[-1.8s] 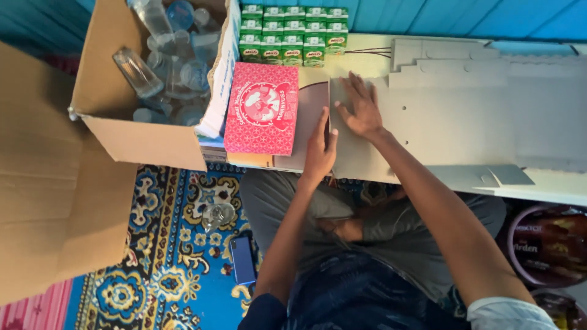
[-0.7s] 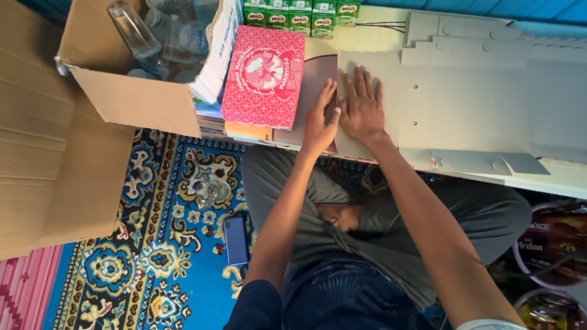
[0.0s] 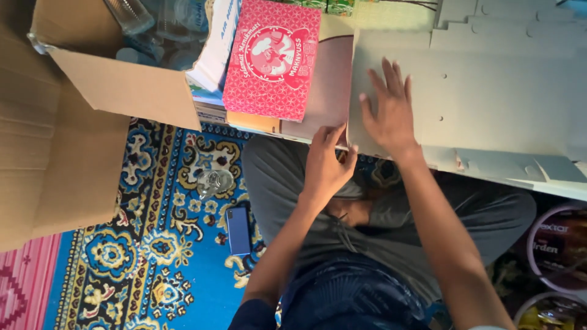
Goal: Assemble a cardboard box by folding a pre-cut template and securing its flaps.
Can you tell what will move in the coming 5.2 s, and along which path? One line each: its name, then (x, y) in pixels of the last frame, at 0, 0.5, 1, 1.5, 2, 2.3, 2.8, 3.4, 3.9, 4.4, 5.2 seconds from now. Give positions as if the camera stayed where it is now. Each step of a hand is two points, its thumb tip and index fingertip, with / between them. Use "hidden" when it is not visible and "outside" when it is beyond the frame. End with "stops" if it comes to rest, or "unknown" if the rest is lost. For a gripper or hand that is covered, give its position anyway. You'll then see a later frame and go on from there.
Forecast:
blue smartphone: (238, 231) (238, 231) (238, 231) (238, 231) (238, 231) (238, 231) (238, 231) (238, 231) (236, 226) (237, 226) (325, 228)
left hand: (352, 146)/(348, 121) (352, 149)/(355, 125) (352, 132)/(344, 105) (372, 107)/(354, 72) (383, 110)/(367, 74) (386, 110)/(368, 75) (390, 99)/(367, 63) (285, 169)/(284, 159) (244, 213)/(215, 213) (251, 226)/(224, 222) (312, 261)/(348, 210)
right hand: (363, 94)/(368, 70) (356, 122)/(357, 89) (357, 118)/(364, 88) (359, 64)/(359, 37) (354, 73)/(360, 40) (353, 75)/(361, 39) (359, 62)/(360, 35) (360, 64)/(360, 37) (364, 63)/(361, 36) (363, 64)/(363, 37) (327, 324)/(296, 309)

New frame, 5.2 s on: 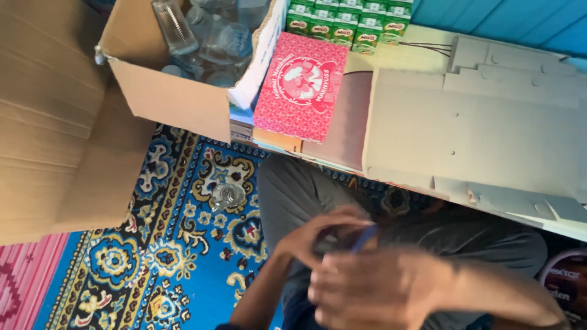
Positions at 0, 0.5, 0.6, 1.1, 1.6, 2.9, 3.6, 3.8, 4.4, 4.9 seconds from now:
blue smartphone: (347, 241) (415, 266) (417, 266) (416, 263) (336, 241) (243, 246) (245, 253) stops
left hand: (333, 271)/(369, 226) (374, 277)/(452, 264) (376, 276)/(453, 264) (374, 272)/(451, 260) (339, 267)/(352, 221) (254, 242)/(224, 236) (394, 119)/(370, 87) (391, 117)/(373, 83) (396, 126)/(392, 84) (385, 124)/(382, 84)
right hand: (351, 329)/(319, 314) outside/(345, 322) outside/(348, 319) (386, 323)/(353, 314) (383, 318)/(350, 311) (383, 94)/(393, 67) (377, 98)/(377, 71) stops

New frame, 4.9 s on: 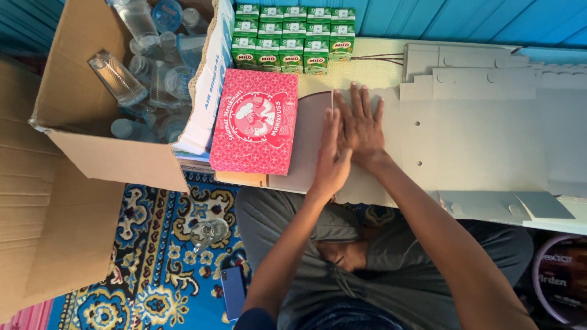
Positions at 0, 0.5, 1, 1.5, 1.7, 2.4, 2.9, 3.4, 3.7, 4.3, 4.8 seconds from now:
left hand: (348, 148)/(337, 109) (350, 166)/(340, 127) (352, 171)/(343, 131) (328, 190)/(326, 155) (334, 177)/(323, 146) (355, 172)/(334, 140) (369, 177)/(341, 140) (338, 195)/(320, 167) (332, 196)/(324, 164) (359, 201)/(343, 169) (333, 161)/(316, 135)
right hand: (336, 119)/(336, 91) (336, 124)/(334, 93) (338, 123)/(336, 94) (346, 107)/(352, 80) (343, 133)/(347, 107) (335, 152)/(340, 120) (334, 151)/(339, 121) (340, 155)/(346, 127) (336, 173)/(341, 145) (332, 176)/(341, 144) (343, 147)/(346, 126)

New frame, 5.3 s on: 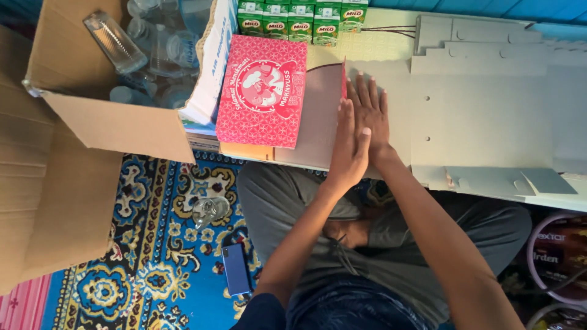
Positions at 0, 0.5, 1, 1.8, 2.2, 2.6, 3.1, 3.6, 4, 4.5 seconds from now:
grey pre-cut cardboard box template: (448, 120) (452, 121) (461, 126) (465, 125) (481, 129) (486, 133) (465, 139) (463, 138) (443, 148) (472, 152)
left hand: (367, 129)/(349, 100) (350, 127)/(342, 103) (348, 159)/(360, 154) (361, 164)/(363, 162) (392, 133)/(399, 123) (460, 129)/(465, 119) (538, 134)/(565, 122) (564, 158)/(568, 124) (550, 172)/(551, 138) outside
right hand: (343, 108)/(348, 80) (349, 116)/(353, 89) (371, 193)/(374, 184) (372, 195)/(375, 191) (370, 216)/(379, 208) (354, 240)/(351, 237) (366, 211)/(357, 197) (382, 195)/(366, 187) (364, 209)/(354, 197) (369, 225)/(360, 217)

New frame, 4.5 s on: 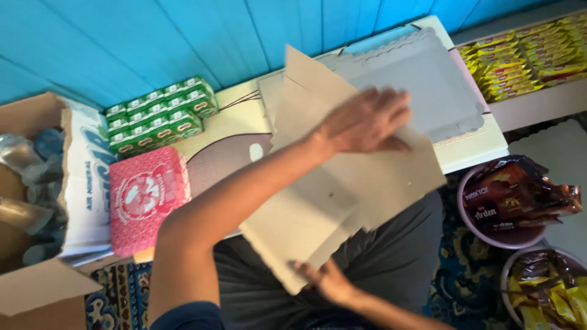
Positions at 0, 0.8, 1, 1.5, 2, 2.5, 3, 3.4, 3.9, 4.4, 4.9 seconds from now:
grey pre-cut cardboard box template: (328, 172) (287, 156) (291, 151) (301, 165) (290, 162) (288, 167) (286, 166) stops
left hand: (411, 156)/(394, 117) (175, 85)/(153, 98) (179, 97)/(176, 99) (229, 162)/(187, 148) (256, 187)/(219, 159) (333, 157)/(331, 130) (344, 116)/(339, 95) (341, 115)/(339, 94) (343, 116)/(343, 99) (346, 117)/(349, 97) (352, 122)/(351, 100)
right hand: (296, 265)/(293, 259) (451, 155)/(428, 151) (466, 130)/(423, 146) (398, 118)/(388, 107) (379, 117)/(370, 105) (374, 115)/(370, 97) (363, 102)/(359, 86) (364, 100)/(361, 91) (364, 101)/(360, 95) (372, 106)/(364, 87) (395, 160)/(393, 147)

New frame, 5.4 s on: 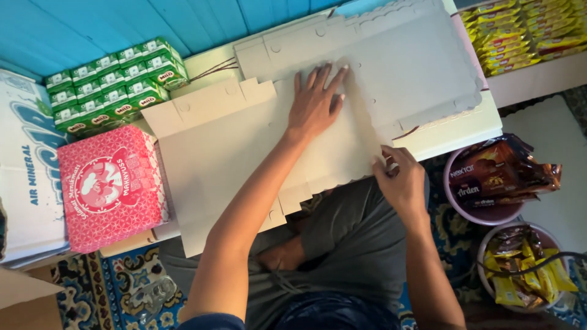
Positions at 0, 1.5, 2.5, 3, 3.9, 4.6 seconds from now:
left hand: (341, 98)/(346, 68) (346, 99)/(354, 86) (344, 96)/(354, 80) (372, 165)/(377, 125) stops
right hand: (378, 159)/(382, 146) (389, 167)/(382, 151) (390, 164)/(381, 154) (390, 157)/(382, 150) (383, 156)/(385, 147) (383, 154)/(387, 149)

